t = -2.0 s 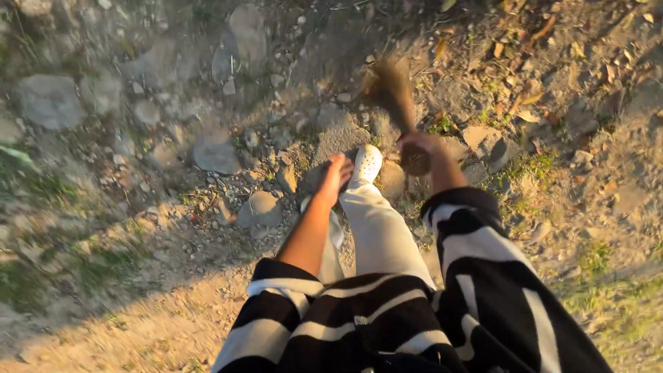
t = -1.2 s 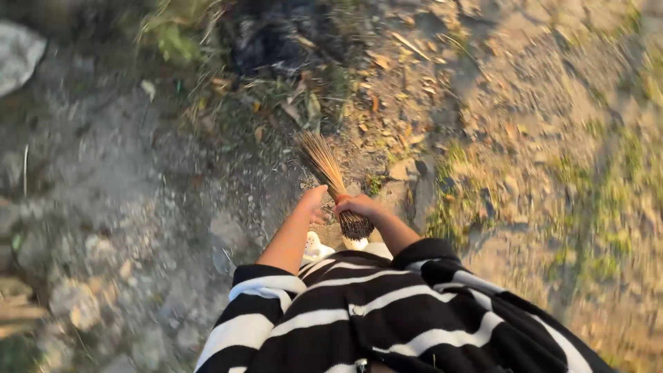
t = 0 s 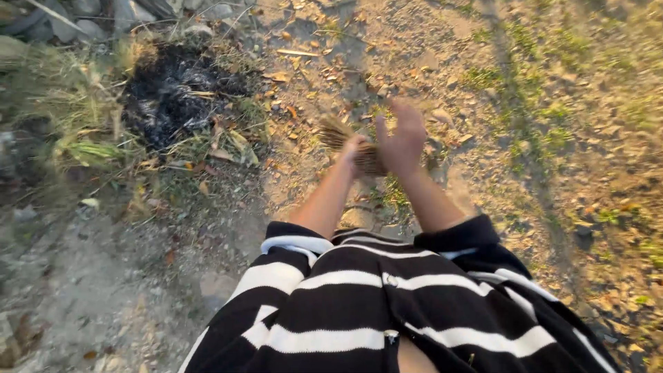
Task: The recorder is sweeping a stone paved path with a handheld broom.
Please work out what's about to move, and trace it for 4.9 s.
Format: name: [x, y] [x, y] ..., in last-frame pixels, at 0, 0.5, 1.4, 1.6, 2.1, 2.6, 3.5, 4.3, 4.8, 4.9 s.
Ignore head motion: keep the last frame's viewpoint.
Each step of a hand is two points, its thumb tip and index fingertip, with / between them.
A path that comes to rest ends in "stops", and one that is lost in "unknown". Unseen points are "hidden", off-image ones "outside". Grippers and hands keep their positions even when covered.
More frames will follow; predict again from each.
straw hand broom with red band: [352, 148] [349, 147] [380, 184] [385, 195] [390, 213] [359, 209] [284, 185] [350, 189] [340, 182] [323, 186]
left hand: [366, 137]/[375, 143] [363, 140]/[372, 146] [375, 197]/[378, 207] [355, 206]/[356, 214] [334, 217]/[336, 222] [305, 224]/[307, 229] [277, 218]/[283, 225] [282, 214]/[288, 219] [301, 207]/[305, 213] [304, 208]/[308, 214]
right hand: [379, 116]/[390, 100] [380, 128]/[364, 146] [380, 196]/[371, 200] [378, 214]/[374, 214] [365, 219]/[367, 224] [340, 229]/[346, 227] [287, 213]/[293, 209] [337, 198]/[338, 198] [325, 200]/[330, 200] [322, 204]/[322, 204]

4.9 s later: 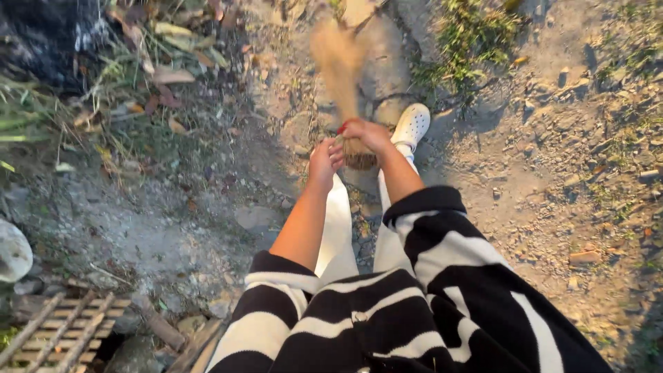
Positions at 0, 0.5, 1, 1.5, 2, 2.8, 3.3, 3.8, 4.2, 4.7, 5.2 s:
straw hand broom with red band: [345, 91] [499, 59] [496, 55] [523, 9] outside outside outside outside outside outside outside
left hand: [326, 137]/[334, 138] [390, 116]/[395, 119] [416, 102]/[418, 107] [447, 92]/[446, 98] [453, 57]/[453, 66] [446, 30]/[446, 40] outside/[467, 8] outside outside outside outside
right hand: [351, 124]/[349, 119] [464, 82]/[472, 75] [475, 108]/[472, 93] [520, 84]/[513, 64] [535, 50]/[521, 44] [524, 21]/[521, 22] outside/[583, 1] outside outside outside outside

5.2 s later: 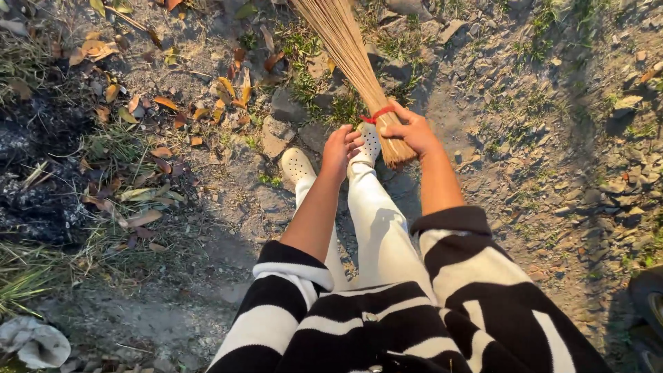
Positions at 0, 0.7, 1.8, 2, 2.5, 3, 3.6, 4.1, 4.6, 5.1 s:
straw hand broom with red band: [358, 73] [341, 105] [251, 145] [213, 164] [210, 185] [187, 185] [106, 230] [140, 169] [113, 184] [101, 179]
left hand: [344, 129]/[351, 128] [304, 159]/[313, 156] [269, 184]/[278, 179] [267, 189]/[276, 181] [261, 186]/[273, 179] [216, 177]/[233, 170] [108, 143]/[159, 125] [160, 110]/[189, 96] [121, 117]/[154, 111] [136, 104]/[161, 100]
right hand: [384, 131]/[388, 100] [332, 146]/[336, 140] [260, 175]/[263, 167] [250, 177]/[246, 169] [253, 204]/[249, 197] [217, 204]/[221, 197] [51, 367]/[5, 310] [167, 311]/[156, 246] [143, 304]/[119, 261] [97, 318]/[88, 275]

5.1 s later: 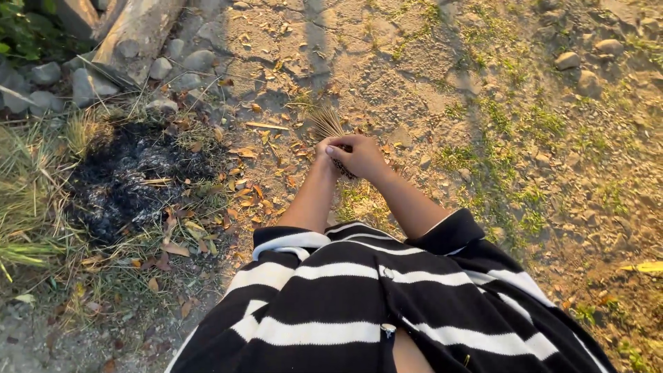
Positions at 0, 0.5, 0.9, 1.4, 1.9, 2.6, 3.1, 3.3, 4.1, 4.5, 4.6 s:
straw hand broom with red band: [331, 135] [334, 139] [338, 145] [344, 155] [353, 156] [368, 165] [415, 168] [365, 176] [355, 180] [351, 189] [329, 182]
left hand: [334, 136]/[345, 138] [338, 138]/[348, 141] [340, 145]/[346, 149] [342, 157]/[348, 160] [352, 158]/[358, 163] [363, 177]/[373, 188] [347, 188]/[350, 199] [337, 197]/[340, 207] [334, 214]/[340, 220] [335, 213]/[341, 220] [330, 215]/[336, 221]
right hand: [327, 151]/[330, 142] [339, 166]/[332, 155] [338, 179]/[339, 163] [356, 187]/[353, 172] [368, 175]/[362, 169] [368, 176]/[363, 180] [397, 180]/[398, 182] [357, 193]/[359, 197] [366, 202]/[363, 199] [358, 207]/[356, 208] [353, 204]/[348, 203]

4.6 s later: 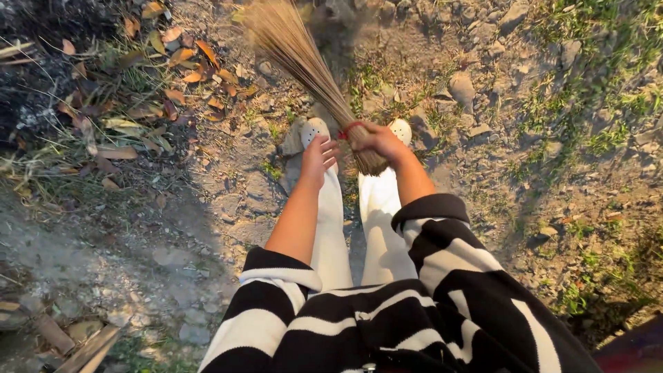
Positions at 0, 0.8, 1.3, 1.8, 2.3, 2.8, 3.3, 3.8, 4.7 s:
straw hand broom with red band: [323, 88] [410, 62] [290, 59] [330, 67] [405, 95] [468, 70] outside outside outside
left hand: [321, 138]/[330, 138] [316, 130]/[328, 131] [320, 124]/[332, 124] [325, 128]/[335, 129] [355, 125]/[363, 129] [390, 104]/[394, 106] [394, 37]/[400, 43] outside/[366, 9] outside
right hand: [357, 143]/[350, 129] [400, 109]/[411, 88] [341, 117]/[336, 91] [356, 125]/[351, 105] [393, 130]/[391, 125] [457, 124]/[455, 108] outside outside outside

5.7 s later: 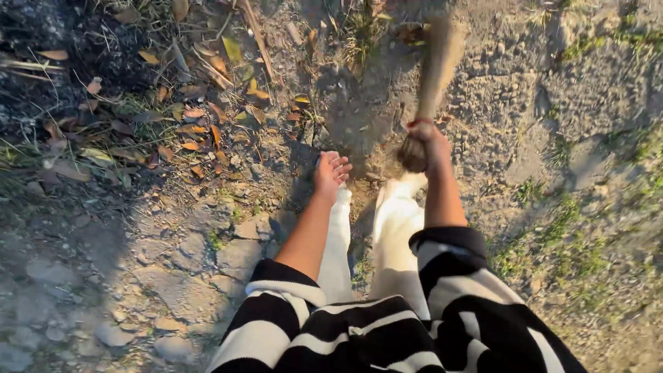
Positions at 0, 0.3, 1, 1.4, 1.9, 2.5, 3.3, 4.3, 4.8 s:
straw hand broom with red band: [429, 95] [334, 84] [397, 132] [420, 108] [504, 88] outside outside outside outside
left hand: [323, 150]/[338, 151] [335, 142]/[352, 145] [396, 150]/[390, 152] [429, 118]/[435, 126] [502, 34]/[513, 40] outside outside [410, 28]/[415, 34] [361, 42]/[371, 46]
right hand: [415, 130]/[415, 121] [367, 119]/[361, 122] [412, 163]/[399, 166] [433, 152]/[425, 137] outside outside outside outside [420, 6]/outside

